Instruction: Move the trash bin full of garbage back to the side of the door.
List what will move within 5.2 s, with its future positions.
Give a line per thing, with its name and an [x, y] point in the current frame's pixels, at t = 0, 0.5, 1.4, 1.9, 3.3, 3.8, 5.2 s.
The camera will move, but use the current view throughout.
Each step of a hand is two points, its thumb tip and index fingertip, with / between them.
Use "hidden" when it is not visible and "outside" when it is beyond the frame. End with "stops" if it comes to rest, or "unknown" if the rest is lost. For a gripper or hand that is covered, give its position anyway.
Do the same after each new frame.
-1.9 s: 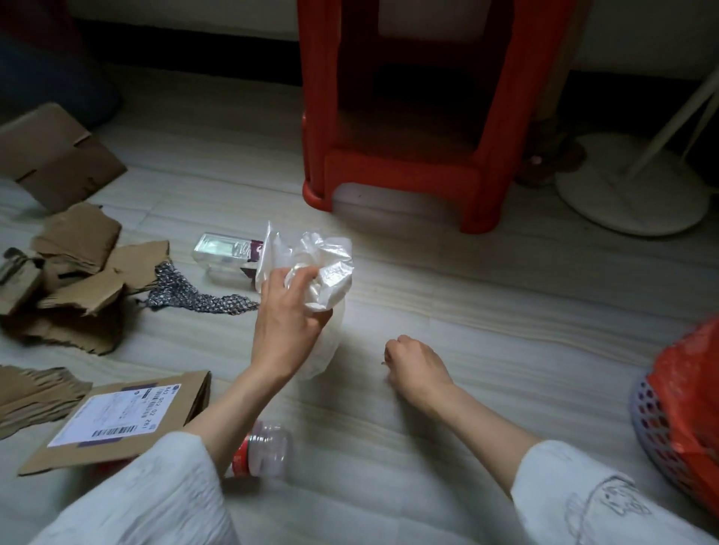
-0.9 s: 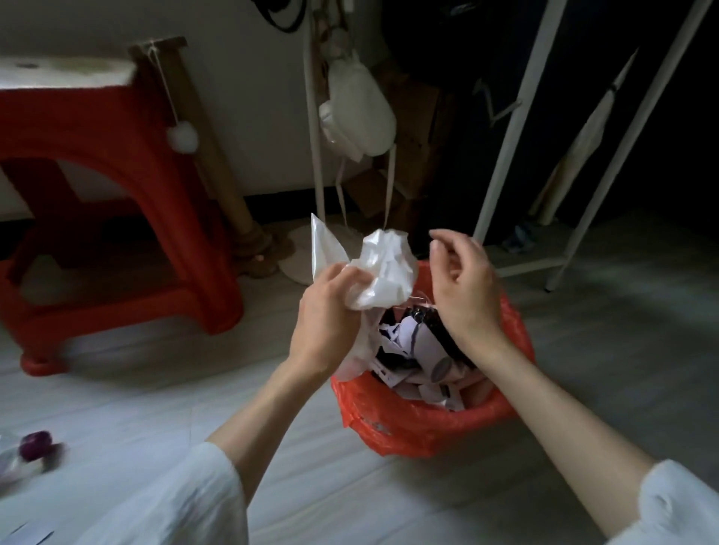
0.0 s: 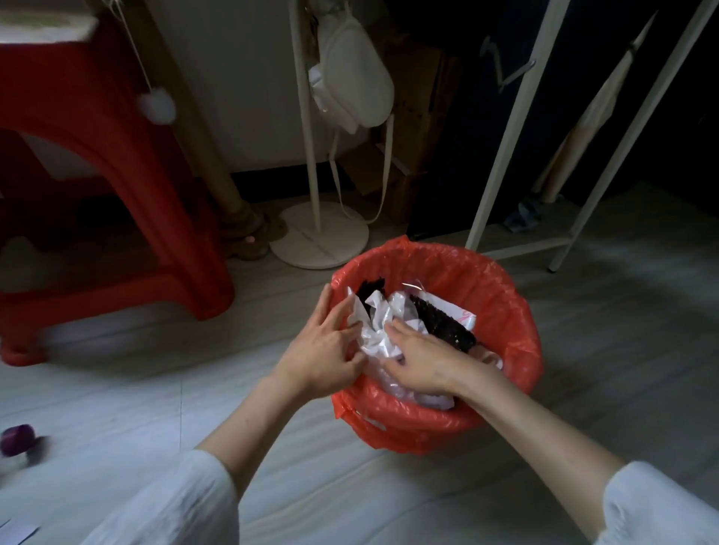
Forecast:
crumpled white plastic bag: [384, 326] [382, 330] [385, 321] [376, 339] stops
white paper strip: [16, 532] [16, 532] [16, 532] [16, 532] [16, 532] [16, 532] [101, 527]
black-and-white patterned cloth scrap: outside outside outside outside outside outside [191, 472]
left hand: [369, 345]/[368, 318] [366, 342]/[370, 301] [359, 341]/[354, 287] [318, 342]/[318, 292] outside outside outside
right hand: [377, 356]/[379, 313] [390, 389]/[369, 348] [377, 375]/[359, 332] [354, 289]/[340, 278] [107, 499]/[105, 465] outside [214, 500]/[217, 482]

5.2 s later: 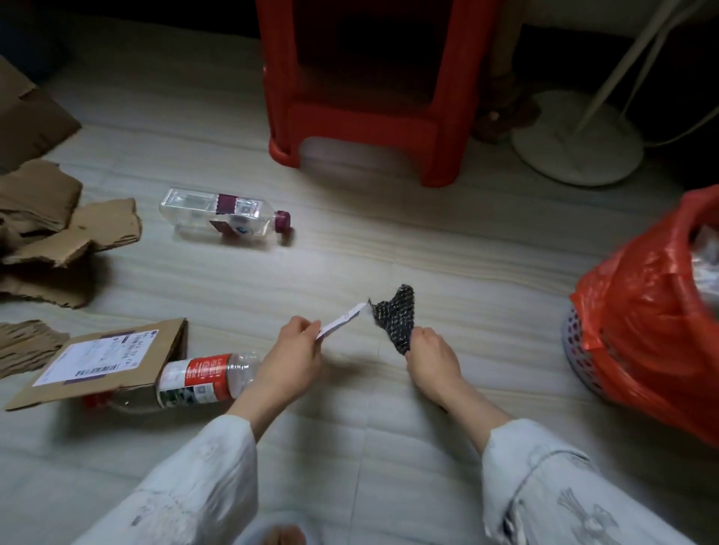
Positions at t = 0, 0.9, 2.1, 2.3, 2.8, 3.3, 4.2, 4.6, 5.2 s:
trash basket with red liner: [652, 320] [652, 320] [663, 321] [658, 322] outside hidden hidden hidden hidden
white paper strip: [342, 320] [351, 332] outside stops
black-and-white patterned cloth scrap: [397, 316] [373, 380] outside stops
left hand: [313, 336]/[319, 331] [342, 353]/[341, 361] outside [703, 242]/[701, 241] outside unknown
right hand: [414, 349]/[414, 335] [428, 388]/[423, 374] outside outside outside unknown

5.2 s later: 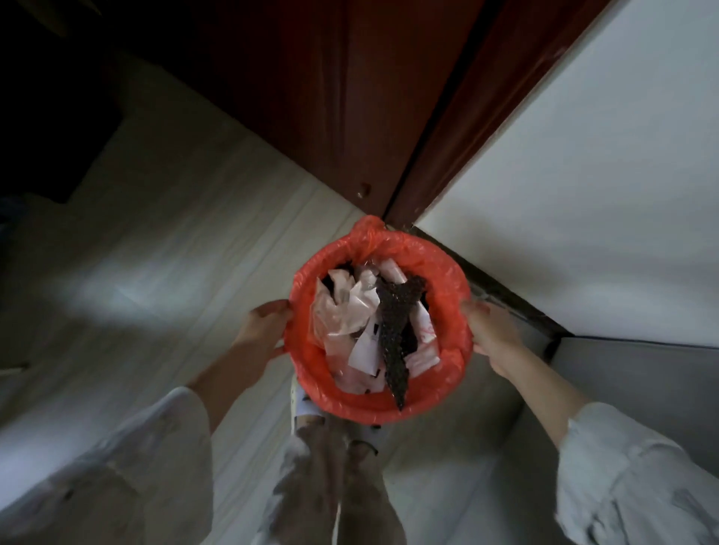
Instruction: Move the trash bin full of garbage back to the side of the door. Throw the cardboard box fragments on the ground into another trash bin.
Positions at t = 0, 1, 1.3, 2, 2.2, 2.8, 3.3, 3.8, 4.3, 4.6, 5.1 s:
trash basket with red liner: [380, 323] [426, 280] [426, 280] hidden hidden hidden hidden hidden hidden hidden hidden
left hand: [288, 315]/[299, 303] [366, 269]/[356, 251] [268, 296]/[268, 260] unknown
right hand: [454, 299]/[445, 310] [452, 272]/[449, 273] [399, 235]/[385, 236] unknown

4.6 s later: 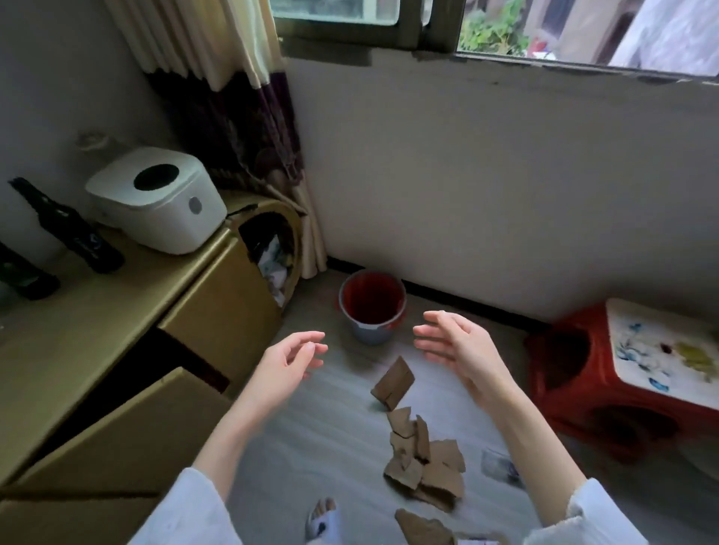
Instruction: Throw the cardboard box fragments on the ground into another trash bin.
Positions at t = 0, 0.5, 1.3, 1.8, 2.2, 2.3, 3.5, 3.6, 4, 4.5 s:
folded cardboard box piece: [393, 383] [393, 383] [393, 383] [389, 383] [387, 385] [384, 386] [374, 305] [369, 299] [364, 302] [382, 326]
small flat cardboard fragment: [400, 421] [400, 421] [400, 421] [398, 424] [398, 425] [399, 424] [397, 329] [387, 328] [386, 330] [400, 344]
left hand: [312, 341]/[327, 333] [345, 290]/[356, 289] [384, 365]/[393, 357] [394, 382]/[401, 373] [393, 383]/[408, 367] [392, 383]/[403, 369] [367, 300]/[366, 286] [361, 297]/[360, 285] [355, 305]/[358, 297] [374, 327]/[380, 322]
right hand: [436, 314]/[421, 315] [442, 299]/[432, 301] [413, 386]/[413, 387] [400, 409]/[412, 405] [405, 414]/[412, 407] [407, 414]/[411, 408] [399, 330]/[399, 327] [386, 330]/[385, 327] [385, 326]/[387, 321] [395, 341]/[393, 338]

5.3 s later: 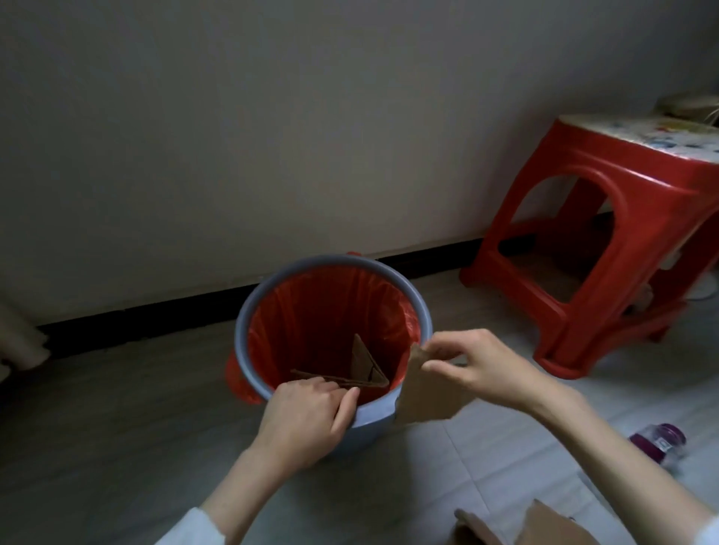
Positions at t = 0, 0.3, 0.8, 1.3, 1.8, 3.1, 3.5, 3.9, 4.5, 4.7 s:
small flat cardboard fragment: [429, 390] [405, 318] hidden hidden hidden hidden hidden hidden hidden hidden
bent torn cardboard fragment: [474, 528] [474, 528] [474, 528] [474, 528] outside [356, 268] [353, 273] [341, 286] [315, 314] [331, 360]
pointed tan cardboard fragment: outside outside outside outside outside [429, 263] [409, 280] [406, 268] [390, 281] [405, 264]
left hand: [355, 389]/[331, 418] [365, 407]/[341, 422] [362, 392]/[349, 398] [474, 525]/[498, 509] [476, 510]/[488, 509] [311, 264]/[307, 243] [337, 239]/[328, 239] [335, 275]/[346, 272] [298, 317]/[304, 298] [303, 346]/[326, 329]
right hand: [420, 361]/[413, 358] [415, 286]/[413, 284] [395, 323]/[389, 315] [561, 542]/[562, 522] outside [430, 239]/[429, 238] [396, 275]/[393, 273] [375, 310]/[375, 303] [411, 263]/[411, 256] [427, 256]/[426, 248]

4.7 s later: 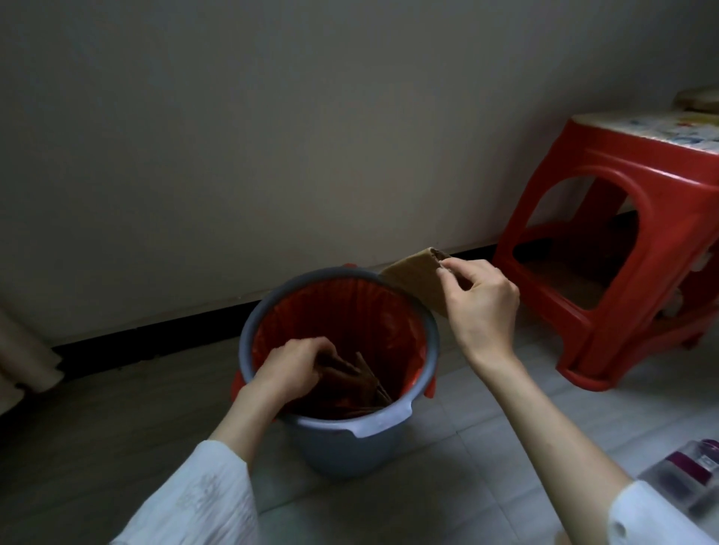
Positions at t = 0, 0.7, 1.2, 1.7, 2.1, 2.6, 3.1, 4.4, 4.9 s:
bent torn cardboard fragment: [343, 380] [329, 394] [329, 394] [329, 394] [329, 394] hidden hidden hidden hidden
pointed tan cardboard fragment: [418, 279] [322, 325] [348, 322] [345, 340] [351, 377] [362, 375] hidden hidden hidden
long flat cardboard fragment: outside outside outside outside outside outside outside [495, 542] outside
left hand: [314, 365]/[338, 346] [278, 348]/[289, 317] [285, 347]/[292, 317] [285, 344]/[289, 312] [285, 345]/[295, 325] [352, 323]/[360, 300] [520, 486]/[538, 473] outside outside/[481, 532]
right hand: [440, 268]/[439, 260] [339, 311]/[338, 307] [368, 306]/[378, 300] [365, 325]/[362, 313] [351, 377]/[353, 368] [406, 319]/[394, 311] outside/[610, 532] outside outside

